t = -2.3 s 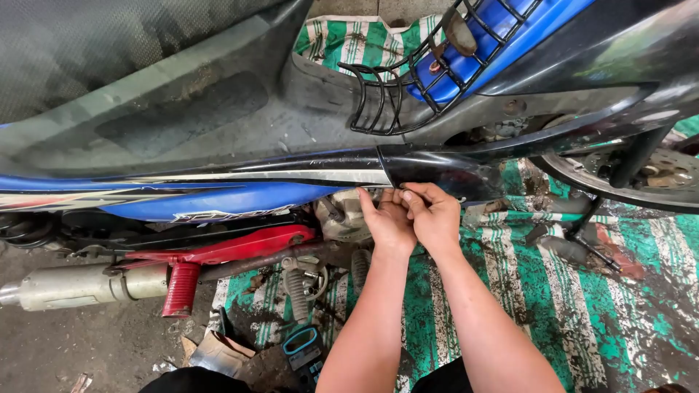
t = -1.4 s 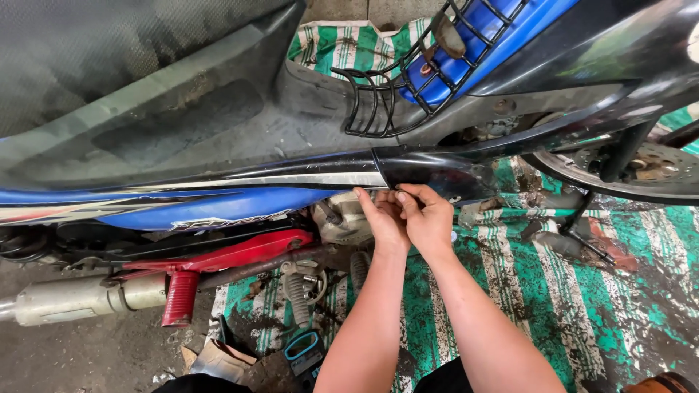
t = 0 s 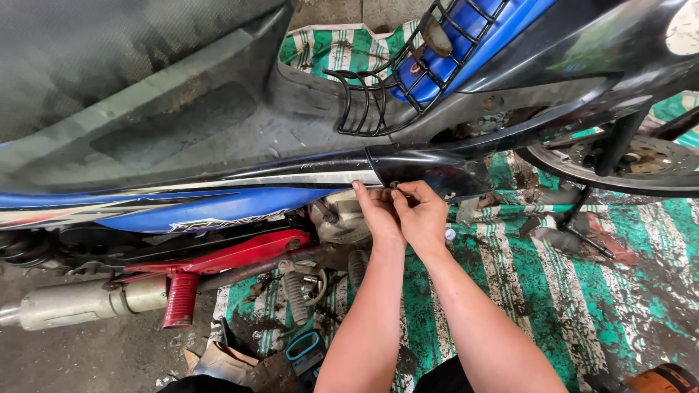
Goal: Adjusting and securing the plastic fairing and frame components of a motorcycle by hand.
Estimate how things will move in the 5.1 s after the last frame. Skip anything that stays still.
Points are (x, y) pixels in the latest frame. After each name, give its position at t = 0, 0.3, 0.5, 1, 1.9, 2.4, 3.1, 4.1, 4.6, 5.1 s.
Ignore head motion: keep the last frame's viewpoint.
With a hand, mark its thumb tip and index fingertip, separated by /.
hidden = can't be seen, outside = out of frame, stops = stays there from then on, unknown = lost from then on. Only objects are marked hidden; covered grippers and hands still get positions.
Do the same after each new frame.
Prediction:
left hand: (351, 182)/(384, 198) (349, 180)/(382, 195) (348, 177)/(381, 192) (349, 185)/(376, 202) (355, 183)/(382, 200) (354, 187)/(384, 200) (350, 190)/(380, 201) (351, 193)/(382, 196) (354, 196)/(378, 201) (357, 193)/(382, 191)
right hand: (396, 194)/(397, 188) (394, 194)/(400, 187) (394, 194)/(400, 191) (391, 190)/(396, 198) (394, 197)/(404, 199) (387, 193)/(402, 206) (386, 199)/(397, 206) (387, 192)/(394, 207) (388, 200)/(397, 207) (394, 196)/(392, 211)

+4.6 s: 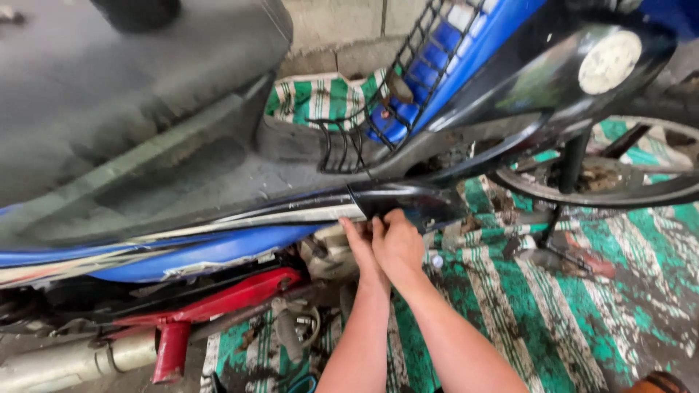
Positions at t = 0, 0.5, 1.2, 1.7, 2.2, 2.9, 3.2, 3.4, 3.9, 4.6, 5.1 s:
right hand: (375, 220)/(384, 226) (380, 216)/(379, 230) (378, 216)/(381, 225) (380, 214)/(377, 228) (374, 220)/(379, 228) (380, 218)/(372, 236) (379, 221)/(379, 229) stops

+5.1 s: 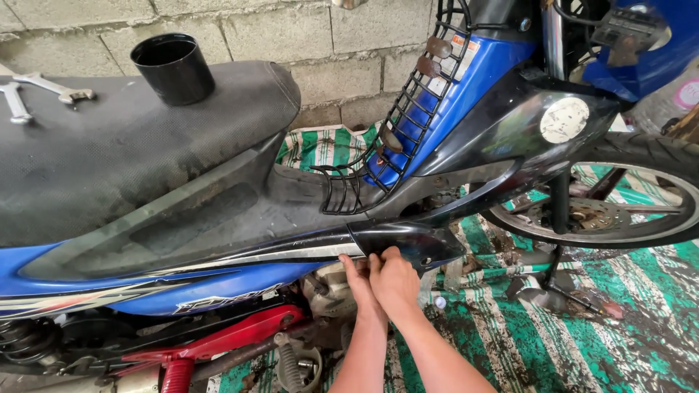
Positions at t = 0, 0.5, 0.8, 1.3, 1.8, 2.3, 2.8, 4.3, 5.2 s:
left hand: (355, 253)/(376, 250) (356, 254)/(376, 251) (356, 254)/(376, 251) (359, 252)/(378, 250) (360, 251)/(379, 250) (362, 249)/(381, 249) (365, 249)/(383, 248) (370, 248)/(388, 247) (372, 249)/(389, 248)
right hand: (372, 258)/(381, 265) (374, 259)/(379, 266) (375, 260)/(380, 265) (377, 254)/(375, 263) (376, 253)/(373, 266) (378, 249)/(375, 259) stops

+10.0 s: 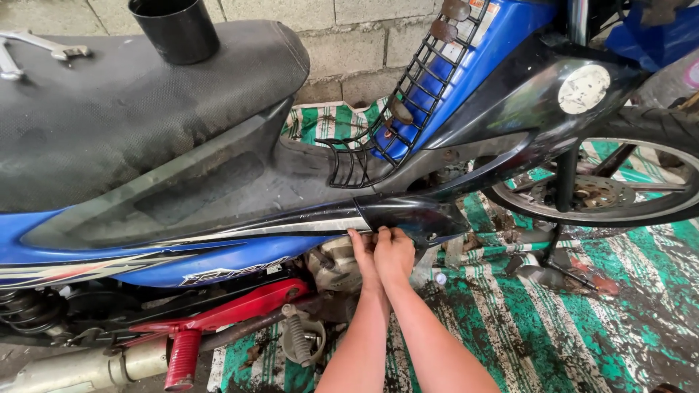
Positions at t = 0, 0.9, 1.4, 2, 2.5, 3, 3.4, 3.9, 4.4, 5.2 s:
right hand: (384, 228)/(379, 236) (384, 230)/(379, 240) (383, 229)/(380, 237) (381, 229)/(380, 238) (382, 233)/(381, 239) (382, 233)/(381, 241) (380, 234)/(379, 242) (380, 235)/(381, 240) (378, 234)/(379, 240) (400, 220)/(406, 225)

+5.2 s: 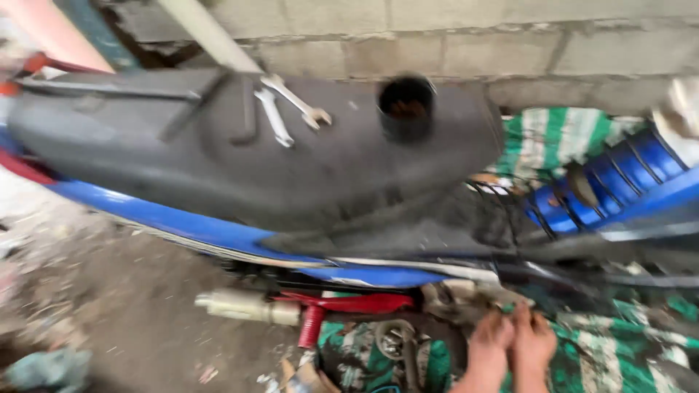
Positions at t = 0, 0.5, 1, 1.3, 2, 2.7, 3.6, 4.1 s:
black plastic cup: (406, 108) (406, 108) (422, 252) (418, 246) (420, 253) (424, 249) (433, 254) (383, 230)
small dark bolt: hidden hidden hidden hidden hidden (447, 184) (481, 272) (459, 384)
left hand: (503, 323)/(507, 316) outside/(472, 388) (442, 266)/(385, 143) (440, 239)/(391, 135) (437, 236)/(397, 139) (430, 225)/(399, 136) (423, 220)/(409, 132) (412, 207)/(363, 121)

